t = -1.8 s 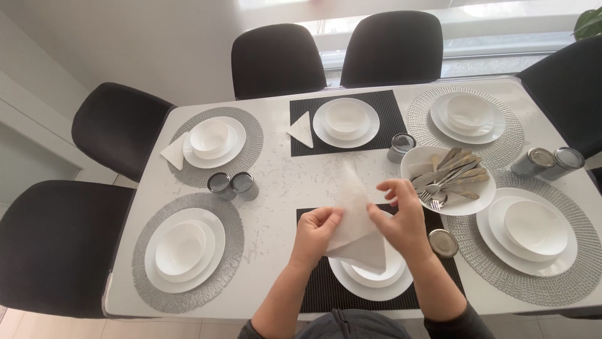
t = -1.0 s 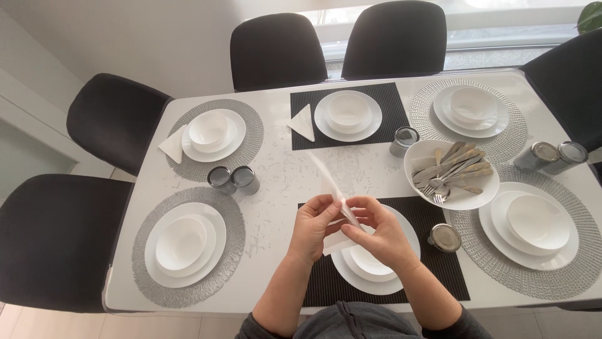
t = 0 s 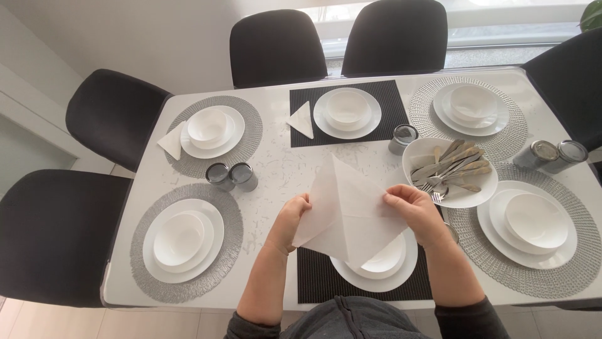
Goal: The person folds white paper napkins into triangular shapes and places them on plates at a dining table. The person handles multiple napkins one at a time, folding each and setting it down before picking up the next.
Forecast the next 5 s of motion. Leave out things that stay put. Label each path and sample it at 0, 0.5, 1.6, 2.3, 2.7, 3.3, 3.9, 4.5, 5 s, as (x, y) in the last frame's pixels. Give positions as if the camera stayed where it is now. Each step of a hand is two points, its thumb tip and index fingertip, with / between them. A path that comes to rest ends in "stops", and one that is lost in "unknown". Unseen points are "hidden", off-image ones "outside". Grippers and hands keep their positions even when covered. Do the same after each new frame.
white paper napkin: (346, 213) (343, 215) (368, 194) (354, 207) (354, 210) (357, 209) (382, 219) (362, 212) (351, 205)
left hand: (308, 209)/(312, 207) (291, 202)/(300, 196) (322, 194)/(320, 189) (300, 193)/(301, 189) (299, 198)/(298, 191) (302, 199)/(299, 197) (365, 224)/(365, 198) (353, 209)/(351, 207) (346, 199)/(344, 198)
right hand: (383, 198)/(382, 197) (384, 198)/(381, 194) (415, 187)/(414, 183) (416, 188)/(414, 183) (420, 187)/(419, 180) (421, 185)/(421, 179) (399, 194)/(394, 187) (405, 188)/(385, 184) (369, 209)/(371, 204)

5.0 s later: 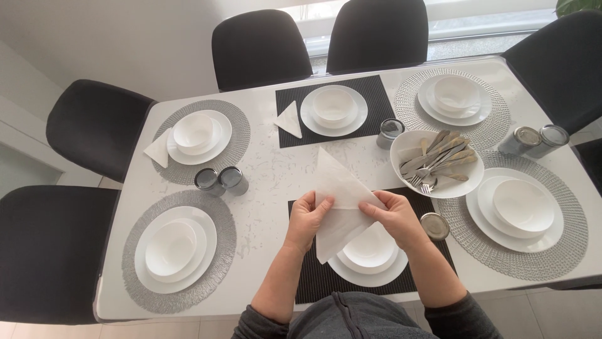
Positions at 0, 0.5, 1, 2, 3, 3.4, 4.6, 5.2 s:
white paper napkin: (340, 202) (338, 201) (335, 204) (340, 208) (356, 210) (358, 201) (352, 206) (353, 205)
left hand: (335, 197)/(333, 196) (350, 211)/(335, 200) (346, 213)/(329, 200) (347, 215)/(334, 201) (336, 220)/(333, 203) (336, 209)/(336, 209) (333, 206)/(327, 210) (333, 207)/(327, 199)
right hand: (359, 205)/(360, 200) (350, 213)/(355, 202) (352, 214)/(356, 201) (360, 217)/(360, 197) (366, 209)/(365, 204) (363, 204)/(364, 200) (383, 188)/(359, 188) (352, 212)/(352, 200)

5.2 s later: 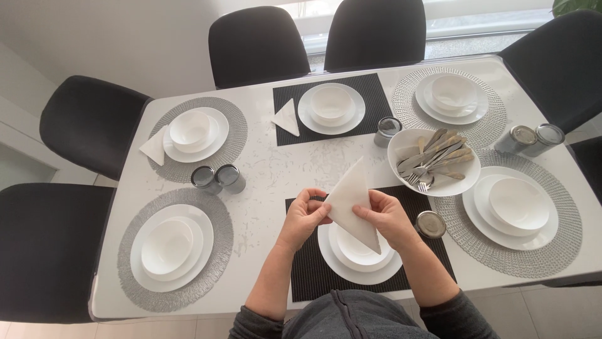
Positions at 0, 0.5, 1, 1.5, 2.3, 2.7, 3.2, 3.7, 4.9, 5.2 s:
white paper napkin: (351, 202) (355, 228) (355, 233) (332, 221) (346, 193) (352, 192) (349, 196) (351, 189) (352, 194) (352, 197)
left hand: (330, 204)/(324, 197) (346, 220)/(343, 216) (346, 206)/(346, 220) (315, 192)/(324, 199) (330, 191)/(338, 197) (351, 213)/(347, 211) (348, 218)/(345, 214) (350, 211)/(346, 210) (351, 215)/(347, 211) (344, 213)/(342, 211)
right hand: (349, 210)/(350, 197) (353, 205)/(353, 205) (348, 201)/(349, 210) (341, 221)/(345, 223) (350, 213)/(353, 210) (352, 209)/(355, 208) (384, 195)/(387, 195) (357, 211)/(359, 210) (403, 189)/(393, 195) (379, 208)/(379, 205)

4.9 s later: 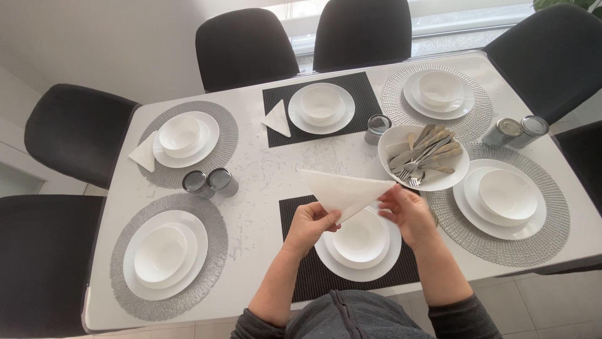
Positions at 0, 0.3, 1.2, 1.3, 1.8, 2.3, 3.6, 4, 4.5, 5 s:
white paper napkin: (344, 192) (345, 195) (329, 188) (329, 190) (344, 230) (346, 232) (331, 234) (338, 217) (349, 211) (338, 202)
left hand: (345, 213)/(340, 209) (338, 211)/(335, 209) (308, 189)/(325, 186) (301, 187)/(320, 185) (327, 206)/(340, 217) (340, 215)/(343, 223) (329, 210)/(330, 216) (317, 197)/(329, 204) (336, 205)/(338, 207) (325, 198)/(329, 200)
right hand: (394, 185)/(385, 192) (371, 205)/(372, 202) (339, 215)/(339, 211) (337, 217)/(337, 211) (339, 212)/(344, 206) (358, 202)/(361, 202) (359, 214)/(357, 213) (369, 199)/(363, 196) (347, 207)/(349, 203) (344, 204)/(344, 203)

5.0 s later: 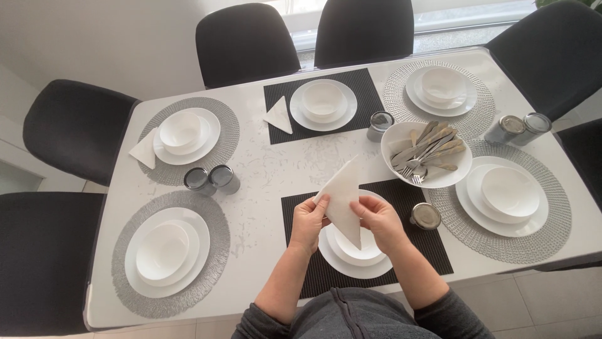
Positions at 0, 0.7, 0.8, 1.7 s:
white paper napkin: (342, 200) (327, 189) (330, 192) (414, 86)
left hand: (329, 196)/(333, 198) (318, 195)/(320, 195) (321, 197)/(324, 197) (347, 179)/(352, 178)
right hand: (348, 202)/(348, 200) (331, 219)/(332, 219) (337, 220)/(337, 218) (428, 106)/(426, 105)

